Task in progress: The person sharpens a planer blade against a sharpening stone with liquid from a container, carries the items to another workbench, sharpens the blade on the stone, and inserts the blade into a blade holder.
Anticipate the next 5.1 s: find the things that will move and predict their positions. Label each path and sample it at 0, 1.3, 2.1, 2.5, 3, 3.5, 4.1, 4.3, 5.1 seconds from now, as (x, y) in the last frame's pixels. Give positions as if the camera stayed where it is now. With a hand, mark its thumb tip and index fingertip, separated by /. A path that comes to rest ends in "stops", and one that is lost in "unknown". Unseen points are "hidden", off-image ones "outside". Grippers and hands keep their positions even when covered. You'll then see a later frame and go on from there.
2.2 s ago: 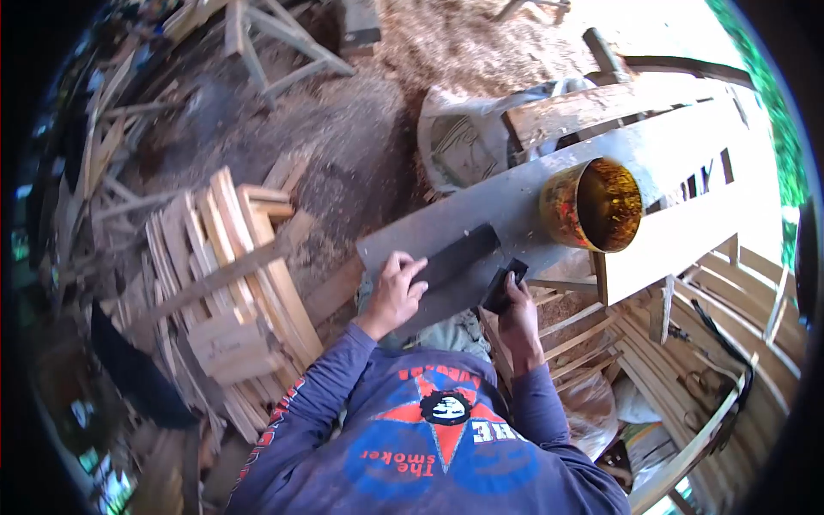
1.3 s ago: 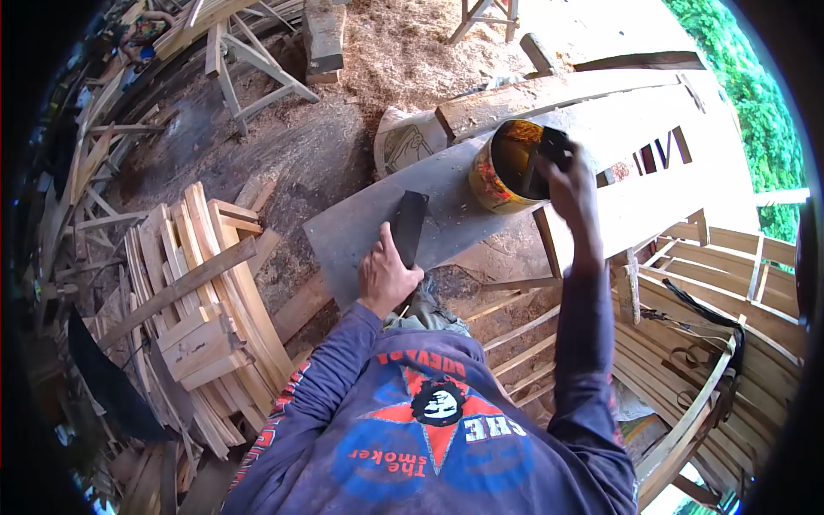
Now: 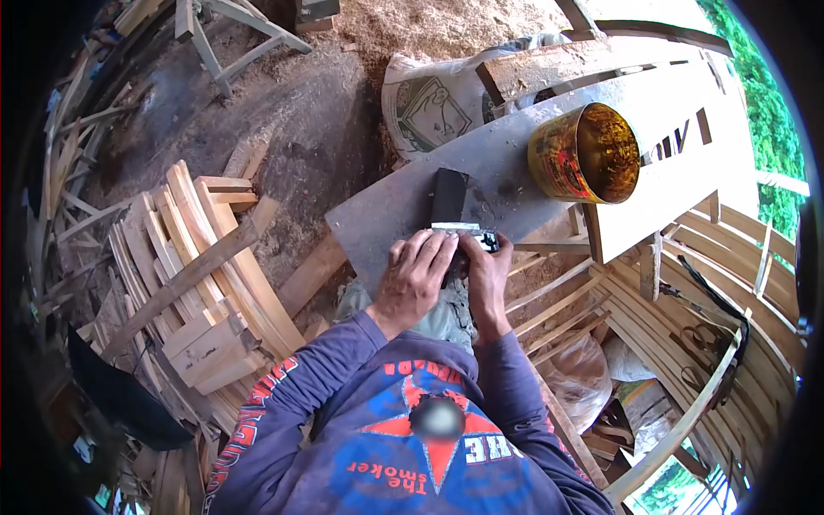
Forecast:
black sharpening holder with planer blades: (463, 239) (455, 222) (438, 209) (432, 237) (436, 236) (449, 219) (455, 238) (460, 213) (454, 210)
left hand: (440, 267)/(449, 237) (430, 238)/(448, 218) (413, 222)/(428, 202) (408, 245)/(420, 225) (417, 251)/(426, 232) (426, 234)/(441, 216) (438, 246)/(458, 227) (443, 226)/(461, 210) (436, 222)/(454, 209)
right hand: (465, 231)/(490, 232) (456, 255)/(455, 226) (439, 235)/(439, 207) (439, 254)/(432, 228) (440, 258)/(436, 230) (450, 243)/(450, 218) (456, 258)/(460, 233) (460, 247)/(464, 223) (459, 236)/(460, 212)

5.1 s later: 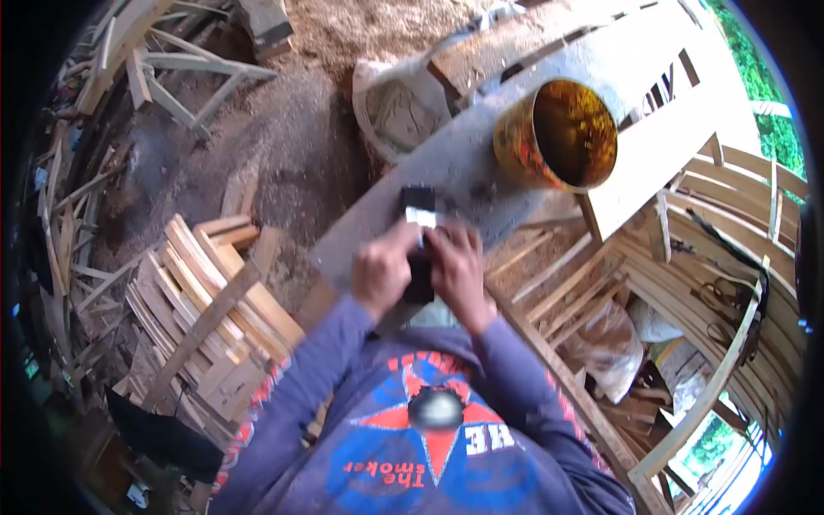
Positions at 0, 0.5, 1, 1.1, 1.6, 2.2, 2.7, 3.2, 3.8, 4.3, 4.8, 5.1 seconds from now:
black sharpening holder with planer blades: (422, 229) (423, 258) (414, 239) (414, 258) (409, 244) (399, 245) (390, 227) (401, 249) (415, 246) (423, 253) (423, 222) (418, 221)
left hand: (406, 245)/(420, 229) (405, 267)/(419, 251) (396, 252)/(407, 235) (398, 263)/(409, 247) (392, 260)/(402, 242) (383, 262)/(390, 244) (376, 245)/(383, 224) (388, 264)/(394, 243) (399, 260)/(410, 241) (407, 266)/(423, 245) (407, 244)/(421, 224) (403, 237)/(417, 215)
right hand: (433, 253)/(429, 230) (430, 276)/(427, 256) (424, 261)/(419, 238) (423, 274)/(418, 253) (418, 265)/(415, 243) (408, 265)/(401, 242) (400, 246)/(391, 221) (413, 262)/(404, 240) (422, 268)/(421, 246) (433, 273)/(431, 250) (435, 248)/(430, 226) (424, 241)/(424, 217)

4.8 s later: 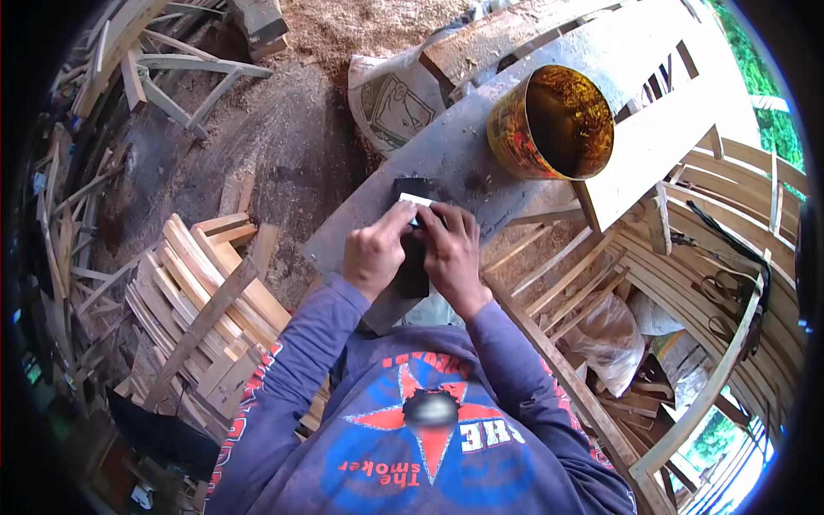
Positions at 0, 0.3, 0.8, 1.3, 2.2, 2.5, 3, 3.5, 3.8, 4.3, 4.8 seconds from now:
black sharpening holder with planer blades: (416, 214) (411, 212) (403, 225) (401, 252) (388, 225) (438, 250) (442, 282) (434, 291) (444, 287) (451, 298) (451, 303)
left hand: (400, 237)/(414, 216) (396, 229)/(409, 207) (390, 244)/(400, 223) (385, 266)/(394, 246) (376, 240)/(379, 221) (407, 286)/(406, 257) (413, 303)/(418, 293) (410, 307)/(411, 303) (425, 276)/(425, 278) (427, 248)/(419, 269) (408, 268)/(420, 269)
right hand: (429, 240)/(423, 217) (417, 234)/(417, 208) (416, 247)/(408, 224) (409, 268)/(403, 245) (401, 242)/(386, 220) (450, 265)/(446, 235) (477, 268)/(440, 267) (464, 267)/(425, 279) (474, 266)/(433, 277) (478, 275)/(443, 284) (477, 277)/(441, 286)

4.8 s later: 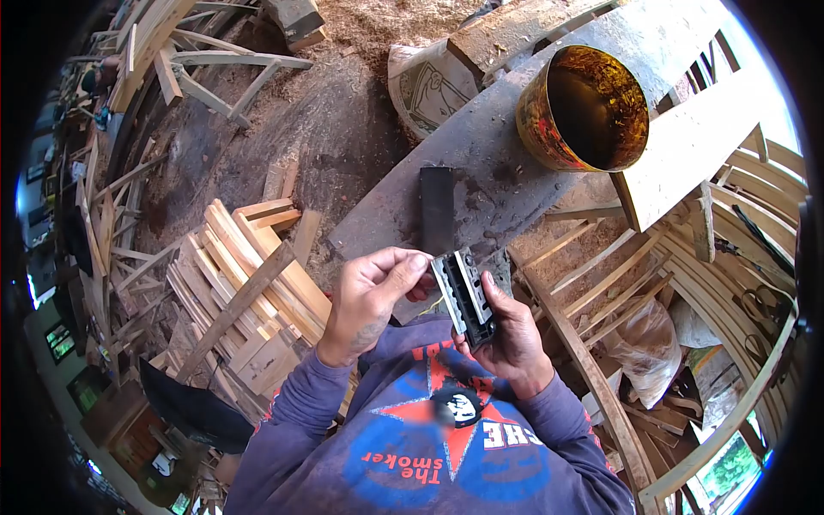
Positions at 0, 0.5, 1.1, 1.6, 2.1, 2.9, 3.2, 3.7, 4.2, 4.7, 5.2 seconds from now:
black sharpening holder with planer blades: (463, 297) (465, 306) (465, 303) (462, 307) (453, 318) (431, 325) (438, 327) (447, 327) (464, 305) (589, 95) (631, 102)
left hand: (416, 259)/(432, 261) (435, 277)/(435, 270) (436, 273)/(439, 268) (421, 283)/(433, 274) (421, 291)/(425, 289) (380, 298)/(394, 297) (397, 310)/(402, 299) (430, 338)/(417, 305) (387, 321)/(383, 292) (327, 314)/(334, 299) (308, 294)/(318, 286)
right hand: (494, 273)/(454, 280) (497, 280)/(457, 289) (494, 281)/(455, 288) (492, 284)/(450, 293) (485, 296)/(446, 302) (457, 301)/(417, 316) (462, 304)/(424, 320) (468, 306)/(431, 324) (505, 282)/(460, 291) (596, 99)/(600, 92) (639, 91)/(623, 94)

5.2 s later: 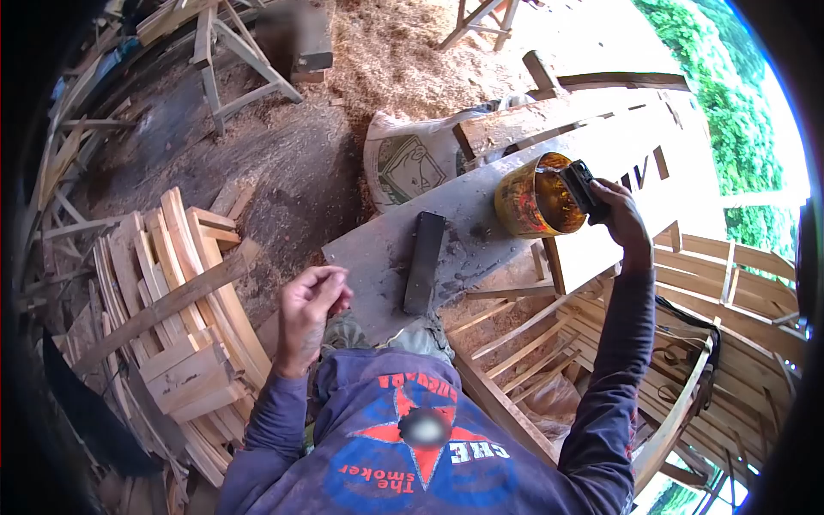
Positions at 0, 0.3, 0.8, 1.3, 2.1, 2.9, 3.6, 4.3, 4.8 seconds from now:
black sharpening holder with planer blades: (585, 191) (483, 244) (453, 276) (445, 282) (454, 289) (429, 269) (423, 267) (427, 250) (423, 267)
left hand: (339, 275)/(344, 274) (415, 241)/(412, 232) (451, 275)/(429, 248) (439, 268)/(440, 254) (449, 283)/(439, 251) (424, 276)/(422, 251) (417, 280)/(426, 262) (423, 261)/(432, 245) (417, 276)/(427, 262)
right hand: (592, 184)/(580, 186) (480, 252)/(487, 237) (476, 272)/(457, 266) (473, 303)/(445, 291) (505, 305)/(461, 300) (440, 294)/(433, 275) (430, 292)/(434, 270) (435, 277)/(436, 257) (430, 294)/(430, 270)

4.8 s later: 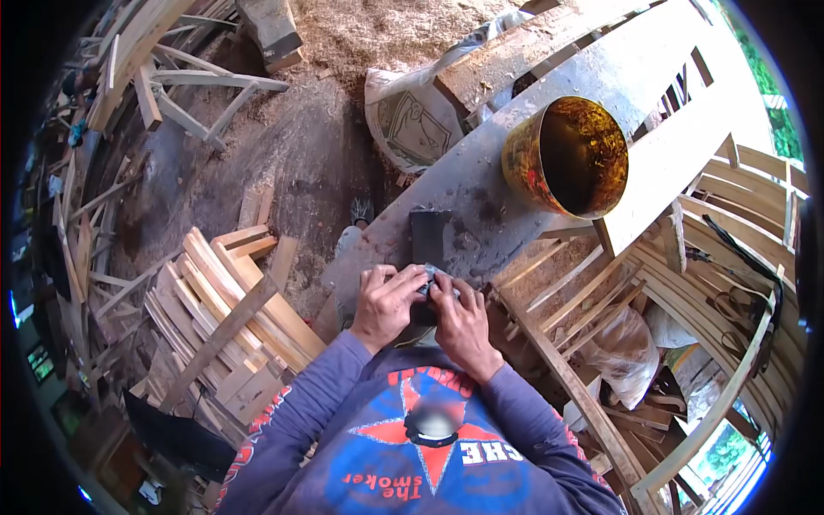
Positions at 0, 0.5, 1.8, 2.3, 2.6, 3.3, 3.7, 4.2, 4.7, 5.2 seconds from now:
black sharpening holder with planer blades: (424, 281) (425, 236) (424, 277) (422, 233) (423, 238) (425, 263) (422, 283) (421, 246) (417, 251) (420, 287)
left hand: (418, 292)/(426, 275) (414, 253)/(422, 235) (420, 294)/(424, 274) (418, 246)/(425, 228) (420, 261)/(426, 245) (423, 279)/(427, 263) (420, 297)/(425, 282) (417, 261)/(421, 246) (416, 264)/(419, 249) (421, 299)/(422, 285)
right hand: (439, 305)/(431, 283) (438, 274)/(433, 249) (440, 299)/(436, 273) (438, 267)/(435, 231) (439, 273)/(437, 243) (438, 285)/(440, 262) (440, 300)/(438, 273) (436, 279)/(434, 248) (434, 275)/(430, 246) (431, 305)/(430, 280)

